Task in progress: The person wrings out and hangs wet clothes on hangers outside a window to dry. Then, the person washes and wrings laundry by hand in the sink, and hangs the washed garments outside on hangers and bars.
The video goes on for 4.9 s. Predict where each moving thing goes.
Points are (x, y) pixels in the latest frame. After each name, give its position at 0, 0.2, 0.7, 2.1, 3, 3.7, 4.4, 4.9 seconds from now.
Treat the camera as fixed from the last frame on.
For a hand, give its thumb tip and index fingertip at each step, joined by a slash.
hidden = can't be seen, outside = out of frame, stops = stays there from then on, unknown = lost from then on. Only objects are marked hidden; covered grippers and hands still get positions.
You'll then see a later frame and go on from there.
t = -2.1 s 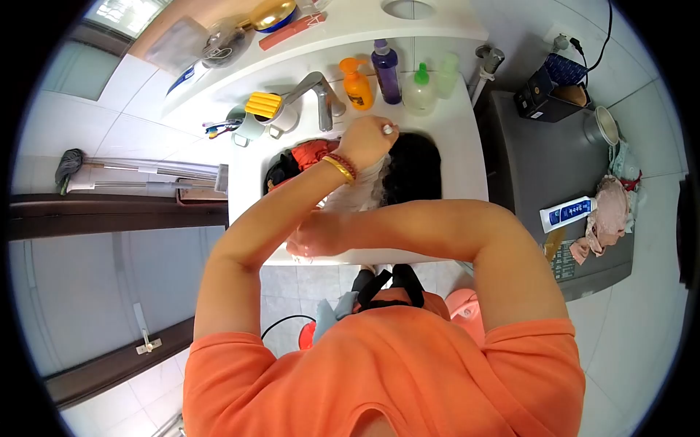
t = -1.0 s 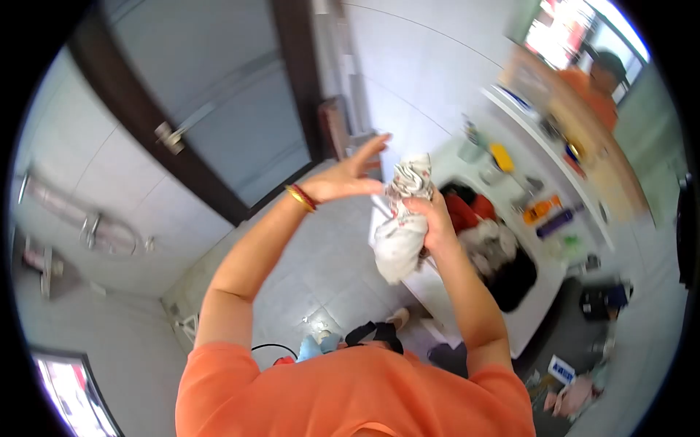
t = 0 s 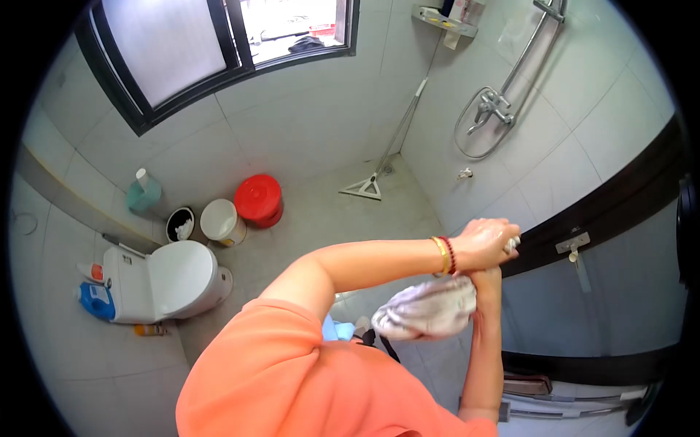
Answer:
pale floral pajama shirt: (429, 309) (431, 285) (428, 232) (430, 120) (404, 61) (306, 93) (272, 111) (286, 150)
left hand: (512, 254)/(509, 242) (480, 243)/(489, 228) (455, 161)/(472, 193) (447, 85)/(438, 83) (389, 26)/(395, 30) (247, 53)/(244, 51) (186, 94)/(185, 96) (235, 150)/(231, 153)
right hand: (463, 264)/(465, 258) (451, 254)/(448, 243) (451, 220)/(412, 196) (427, 103)/(435, 105) (416, 96)/(410, 87) (340, 69)/(336, 68) (337, 52)/(342, 47) (338, 71)/(340, 70)

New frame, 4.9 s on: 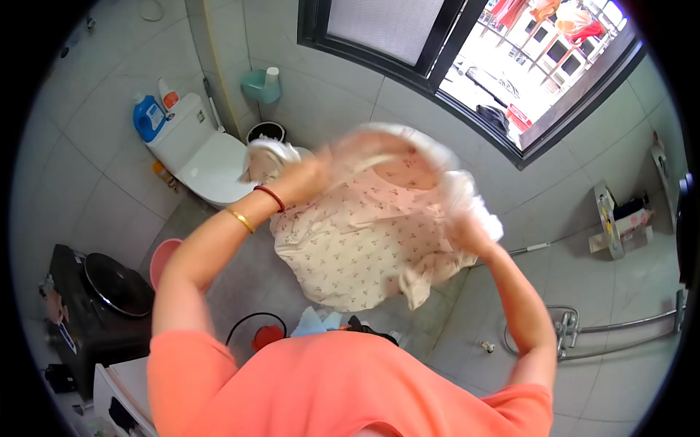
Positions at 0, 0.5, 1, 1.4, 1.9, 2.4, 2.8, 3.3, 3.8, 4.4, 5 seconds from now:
pale floral pajama shirt: (366, 224) (385, 245) (416, 220) (413, 207) (375, 221) (393, 237) (391, 229) (379, 224) (449, 175) (436, 141) (365, 105)
left hand: (325, 170)/(320, 167) (299, 173)/(293, 176) (410, 155)/(418, 99) (464, 134)/(477, 130) (318, 138)/(316, 126) (303, 184)/(304, 178) (298, 140)/(309, 131) (274, 141)/(278, 140) (292, 132)/(307, 118) (308, 82)/(317, 72) (297, 15)/(309, 21)
right hand: (491, 200)/(494, 200) (498, 222)/(494, 209) (521, 136)/(503, 119) (481, 217)/(493, 182) (552, 195)/(547, 196) (502, 215)/(500, 225) (509, 216)/(508, 221) (504, 197)/(505, 200) (558, 90)/(542, 94) (474, 67)/(467, 69) (508, 7)/(503, 10)

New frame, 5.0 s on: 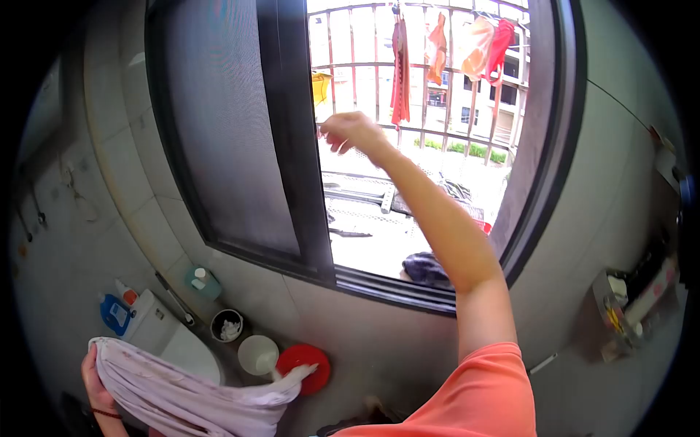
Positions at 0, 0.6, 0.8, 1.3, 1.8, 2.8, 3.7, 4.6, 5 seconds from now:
pale floral pajama shirt: (191, 395) (173, 377) (175, 382) (154, 397) (153, 398) (167, 424) outside (182, 420) (191, 431)
pale pink clothes hanger: hidden hidden hidden hidden outside (162, 241) (208, 399) (194, 397) (185, 404)
left hand: (94, 342)/(105, 342) (82, 353)/(90, 345) (92, 376)/(89, 366) (101, 374)/(102, 368) (106, 379)/(108, 371) (111, 400)/(116, 389) (117, 414)/(121, 405) (144, 387)/(143, 377) (161, 397)/(164, 397)
right hand: (322, 127)/(322, 136) (369, 22)/(389, 13) (372, 21)/(391, 13) (366, 16)/(379, 11) (378, 5)/(374, 5) (299, 268)/(312, 295) (251, 373)/(272, 377) (242, 384)/(256, 387) (232, 382)/(242, 386)

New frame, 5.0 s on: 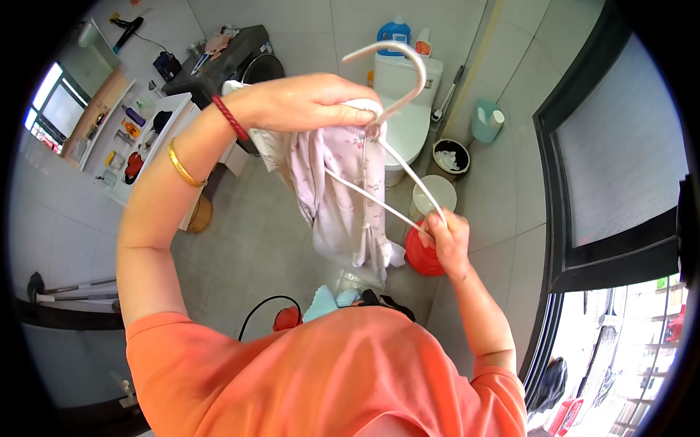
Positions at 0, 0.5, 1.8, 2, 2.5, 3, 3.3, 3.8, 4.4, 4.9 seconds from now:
pale floral pajama shirt: (334, 186) (218, 167) (270, 185) (265, 185) (247, 191) (238, 196) (247, 196) (267, 184) (301, 193) (296, 201)
pale pink clothes hanger: (372, 158) (266, 96) (256, 137) (216, 125) (225, 138) (208, 159) (205, 156) (236, 149) (266, 167) (296, 152)
left hand: (371, 124)/(370, 126) (235, 68)/(247, 69) (243, 137)/(242, 135) (197, 113)/(203, 113) (205, 125)/(209, 123) (192, 151)/(194, 141) (193, 148)/(193, 138) (204, 137)/(205, 139) (263, 159)/(264, 155) (274, 144)/(268, 138)
right hand: (429, 215)/(426, 227) (323, 210)/(324, 208) (332, 71)/(321, 84) (377, 190)/(364, 189) (330, 157)/(349, 136) (342, 127)/(344, 125) (376, 131)/(380, 116) (331, 119)/(321, 104) (367, 137)/(360, 127) (355, 149)/(355, 141)

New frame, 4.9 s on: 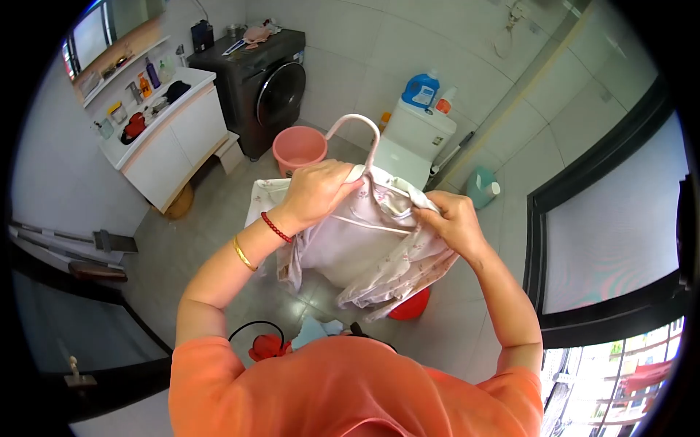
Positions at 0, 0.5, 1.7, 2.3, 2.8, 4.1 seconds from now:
pale floral pajama shirt: (355, 240) (373, 229) (370, 262) (365, 262) (359, 257) (376, 270)
pale pink clothes hanger: (369, 194) (372, 193) (373, 221) (367, 226) (370, 218) (368, 230)
left hand: (350, 179)/(346, 171) (336, 250)/(337, 247) (354, 196)/(352, 193) (365, 231)/(356, 224) (364, 196)/(363, 221) (342, 216)/(335, 199)
right hand: (422, 211)/(421, 202) (423, 195)/(421, 200) (435, 222)/(433, 229) (427, 231)/(431, 232) (416, 239)/(424, 231) (422, 254)/(422, 264)

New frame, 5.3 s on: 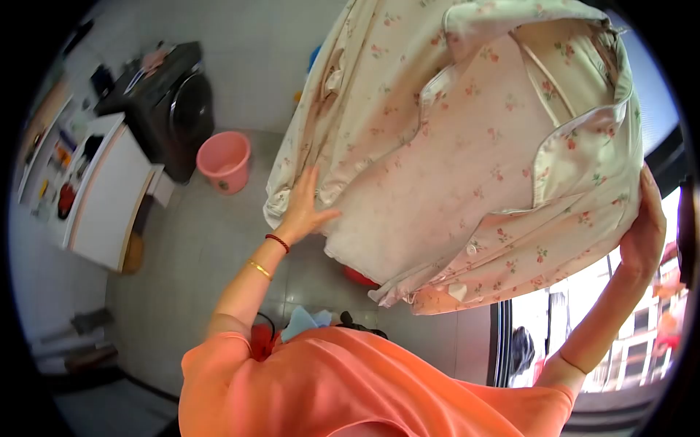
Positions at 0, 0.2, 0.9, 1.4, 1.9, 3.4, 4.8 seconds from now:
pale floral pajama shirt: (465, 158) (519, 184) hidden hidden (649, 289) (668, 230) (682, 215)
pale pink clothes hanger: (569, 71) (629, 79) hidden hidden hidden hidden hidden
left hand: (336, 208)/(320, 173) (381, 225)/(383, 191) (558, 352)/(568, 337) (668, 271)/(659, 269) unknown

